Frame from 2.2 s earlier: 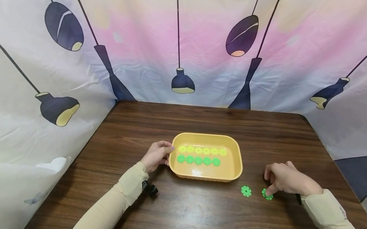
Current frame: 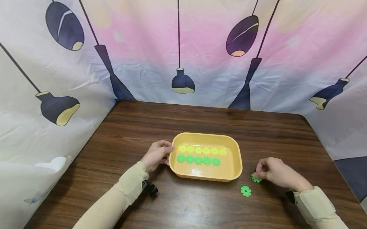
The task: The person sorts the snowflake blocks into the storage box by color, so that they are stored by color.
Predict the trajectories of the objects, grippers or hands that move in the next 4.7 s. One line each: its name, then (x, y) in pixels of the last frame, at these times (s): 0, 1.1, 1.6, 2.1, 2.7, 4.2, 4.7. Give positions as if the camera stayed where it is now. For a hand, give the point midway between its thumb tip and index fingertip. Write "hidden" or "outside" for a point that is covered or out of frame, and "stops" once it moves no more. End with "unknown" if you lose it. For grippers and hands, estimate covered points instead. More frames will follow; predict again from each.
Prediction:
green snowflake block: (256, 178) (245, 146) (234, 145) (225, 159) (225, 162) stops
right hand: (252, 176) (244, 146) (232, 146) (222, 161) (222, 158) (247, 167) (240, 191)

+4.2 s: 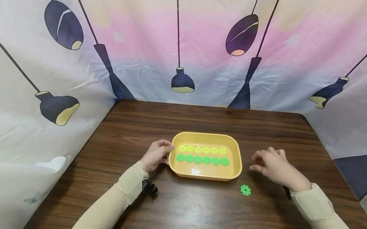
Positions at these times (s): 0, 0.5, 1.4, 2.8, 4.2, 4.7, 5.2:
green snowflake block: (245, 190) (245, 190) (243, 187) (249, 180) (201, 165) (191, 165) (185, 165)
right hand: (247, 166) (240, 190) (240, 191) (247, 181) (197, 162) (187, 165) (184, 167)

